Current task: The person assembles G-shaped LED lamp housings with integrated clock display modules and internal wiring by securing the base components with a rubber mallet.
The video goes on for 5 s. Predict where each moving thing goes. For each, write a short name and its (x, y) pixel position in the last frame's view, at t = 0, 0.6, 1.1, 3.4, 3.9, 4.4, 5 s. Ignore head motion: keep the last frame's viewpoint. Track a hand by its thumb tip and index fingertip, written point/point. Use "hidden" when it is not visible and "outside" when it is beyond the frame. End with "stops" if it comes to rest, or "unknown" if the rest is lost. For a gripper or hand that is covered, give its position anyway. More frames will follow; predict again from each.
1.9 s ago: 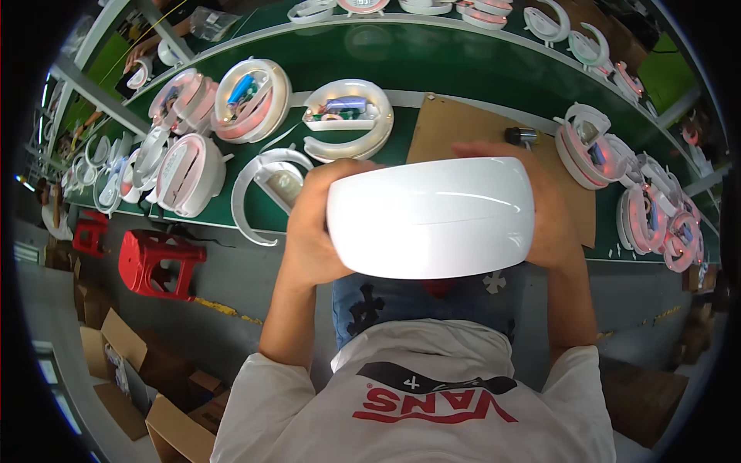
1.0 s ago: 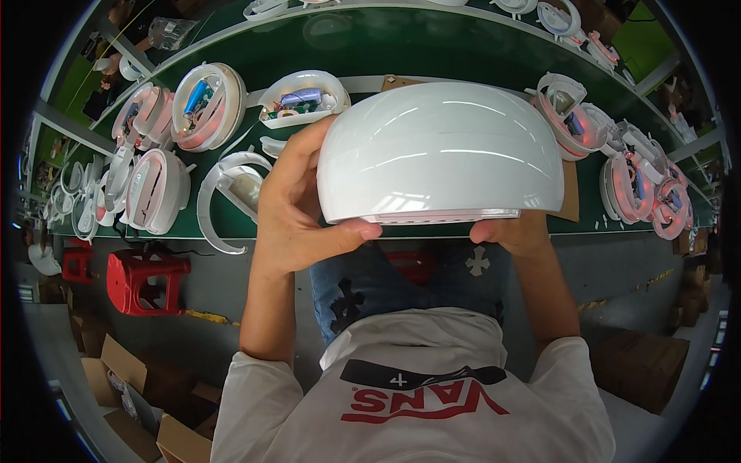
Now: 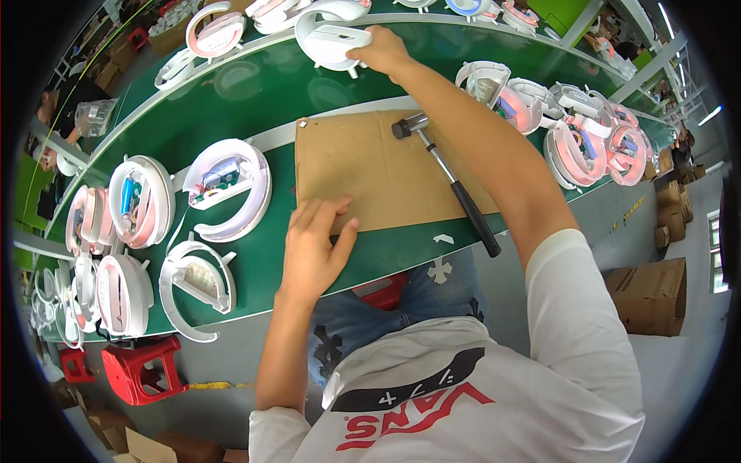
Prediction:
assembled white G-shaped clock lamp: (332, 38) (291, 55) (291, 55) hidden hidden hidden hidden
open pink-lit lamp base with battery and wiring: hidden hidden hidden (383, 116) (401, 153) (396, 162) (406, 190)
white G-shaped front cover with clock display: hidden hidden hidden (225, 183) (283, 208) (311, 241) (316, 245)
left hand: (354, 222)/(350, 202) (205, 295)/(194, 283) (183, 303)/(181, 302) (138, 216)/(135, 186) (237, 211)/(229, 192) (279, 217)/(275, 204) (296, 236)/(289, 213)
right hand: (346, 58)/(364, 37) (328, 111)/(321, 90) (252, 167)/(256, 149) (418, 200)/(426, 163) (453, 196)/(450, 169) (410, 230)/(409, 203) (420, 257)/(415, 229)

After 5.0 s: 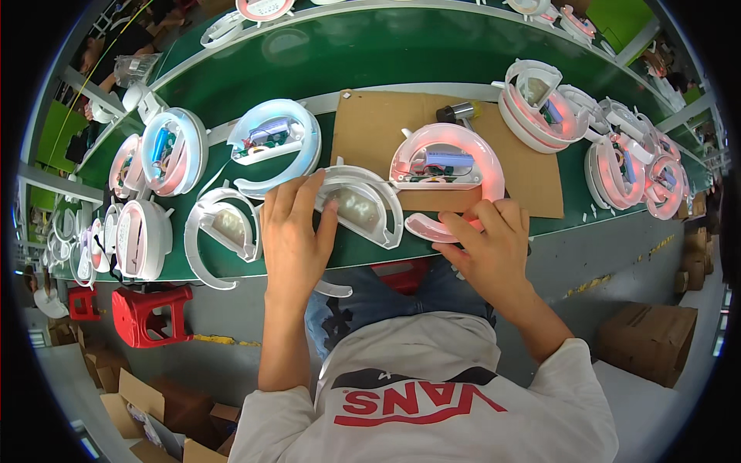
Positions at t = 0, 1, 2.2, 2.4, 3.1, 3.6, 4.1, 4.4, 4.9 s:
white G-shaped front cover with clock display: (351, 214) (323, 192) (323, 192) (323, 192) (323, 192) (323, 192) (323, 192) (323, 192) (335, 213)
left hand: (332, 202)/(328, 179) (406, 196)/(412, 179) (406, 206)/(414, 186) (401, 202)/(413, 183) (400, 199)/(409, 182) (418, 191)/(434, 170) (431, 194)/(441, 179) (427, 195)/(439, 176) (291, 242)/(273, 229)
right hand: (450, 248)/(451, 218) (449, 203)/(447, 188) (442, 204)/(437, 193) (445, 201)/(438, 192) (471, 184)/(460, 175) (475, 197)/(468, 185) (489, 195)/(480, 185) stops

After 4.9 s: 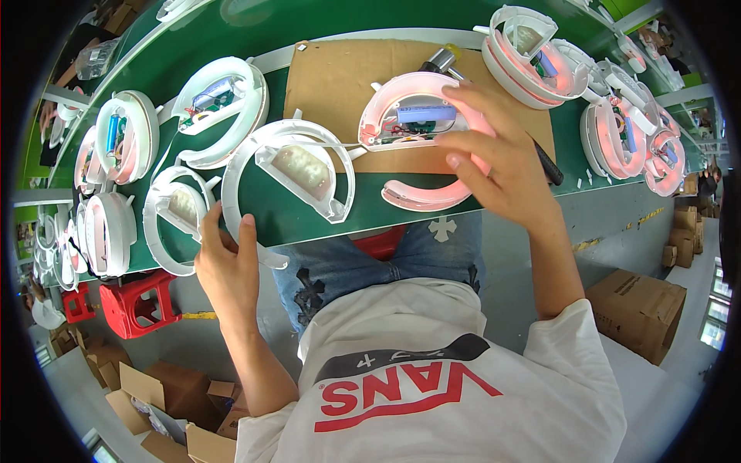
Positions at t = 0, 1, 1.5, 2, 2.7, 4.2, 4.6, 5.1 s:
open pink-lit lamp base with battery and wiring: (424, 131) (442, 156) (442, 156) (438, 154) (438, 155) (434, 147) (436, 154) (437, 157)
white G-shaped front cover with clock display: (292, 179) (478, 117) (456, 117) (437, 119) (434, 117) (440, 97) (436, 112) (436, 119)
left hand: (245, 218)/(227, 205) (385, 189)/(324, 84) (401, 140)/(388, 76) (399, 141)/(396, 84) (397, 137)/(387, 87) (412, 144)/(392, 101) (399, 148)/(401, 131) (380, 121)/(371, 100)
right hand: (463, 154)/(448, 137) (642, 83)/(630, 54) (550, 159)/(543, 100) (501, 132)/(501, 111) (503, 113)/(501, 109) (510, 121)/(504, 123) (509, 128)/(501, 127) (506, 130)/(505, 113)

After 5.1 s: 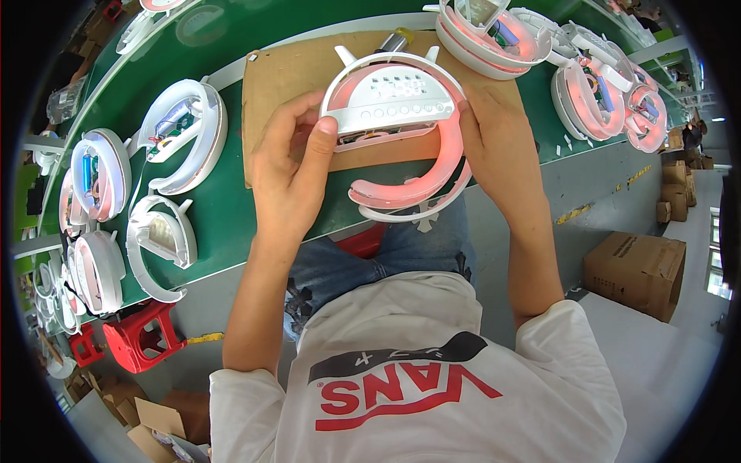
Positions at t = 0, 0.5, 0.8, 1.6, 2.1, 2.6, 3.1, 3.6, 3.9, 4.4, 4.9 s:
open pink-lit lamp base with battery and wiring: (399, 145) (406, 146) (408, 151) (324, 169) (324, 166) (320, 170) (315, 172) (179, 292) stops
white G-shaped front cover with clock display: (394, 106) (398, 106) (398, 112) (316, 136) (315, 133) (313, 134) (312, 134) (285, 122) stops
white G-shaped clock lamp with gapped seam: hidden hidden hidden outside outside outside (237, 34) (177, 42) (99, 189) (78, 283) (155, 277)
left hand: (332, 118)/(322, 98) (342, 119)/(327, 116) (339, 123)/(326, 121) (256, 137)/(238, 119) (265, 176)/(237, 148) (286, 161)/(260, 136) (301, 155)/(269, 124) (200, 172)/(136, 152) (205, 213)/(103, 143) (141, 325)/(107, 215) (227, 315)/(146, 180)
right hand: (469, 106)/(466, 88) (465, 97)/(460, 73) (463, 91)/(450, 67) (391, 82)/(378, 57) outside (380, 3)/outside (338, 26)/(311, 27) (343, 1)/outside (275, 77)/(159, 50) (210, 283)/(166, 40) (340, 228)/(320, 18)

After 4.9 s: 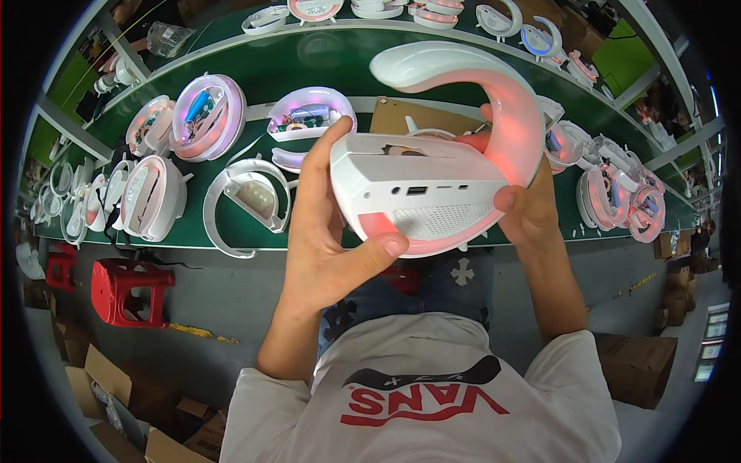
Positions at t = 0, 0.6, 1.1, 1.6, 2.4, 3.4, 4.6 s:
open pink-lit lamp base with battery and wiring: (355, 212) (355, 212) (355, 212) (355, 212) (355, 212) (441, 187) (443, 186)
white G-shaped front cover with clock display: (428, 131) (428, 131) (428, 131) (428, 131) (428, 131) (436, 167) (437, 166)
white G-shaped front cover with clock display: (249, 201) (249, 201) (248, 193) (272, 209) (315, 113) (309, 121) (309, 121)
white G-shaped clock lamp with gapped seam: (438, 168) (360, 195) (156, 258) (184, 217) (188, 199) stops
left hand: (412, 231)/(356, 130) (356, 278)/(273, 182) (204, 274)/(158, 288) (223, 243)/(181, 255) (224, 227)/(180, 235) (402, 184)/(407, 154) (404, 182)/(401, 155)
right hand: (494, 202)/(484, 104) (456, 221)/(439, 99) (260, 254)/(243, 234) (295, 264)/(294, 260) (338, 56)/(351, 72) (478, 186)/(483, 156) (485, 181)/(482, 156)

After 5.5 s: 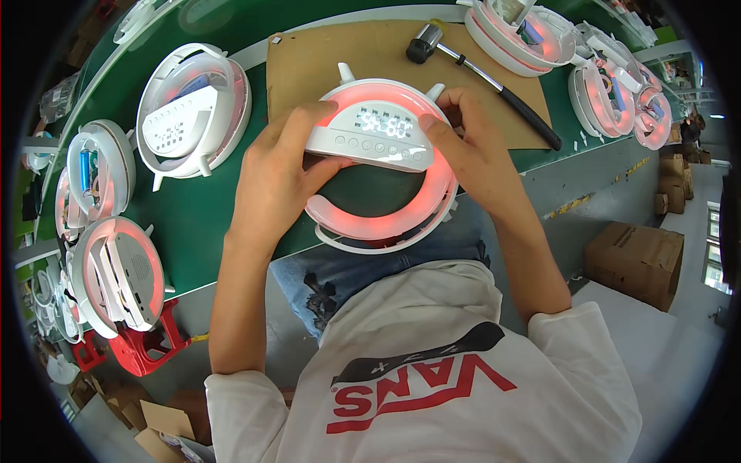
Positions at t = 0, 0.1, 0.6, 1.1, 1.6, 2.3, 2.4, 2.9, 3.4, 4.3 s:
open pink-lit lamp base with battery and wiring: (380, 174) (382, 172) (401, 189) (421, 160) (366, 105) (402, 125) (399, 134) (400, 152) (403, 162) (399, 206)
white G-shaped front cover with clock display: (375, 137) (378, 134) (399, 147) (439, 213) (400, 176) (425, 177) (417, 182) (413, 197) (411, 204) (403, 252)
left hand: (348, 157)/(333, 113) (352, 158)/(338, 111) (344, 182)/(291, 72) (435, 284)/(383, 148) (399, 158)/(371, 93) (335, 215)/(273, 164) (336, 203)/(284, 165) (343, 200)/(296, 178) (340, 183)/(298, 161) (348, 172)/(308, 128)
right hand: (425, 118)/(434, 109) (425, 117)/(435, 103) (462, 152)/(439, 104) (499, 236)/(473, 128) (528, 207)/(466, 82) (456, 197)/(485, 70) (442, 212)/(473, 83) (434, 235)/(476, 111) (426, 241)/(475, 128) (403, 262)/(468, 180)

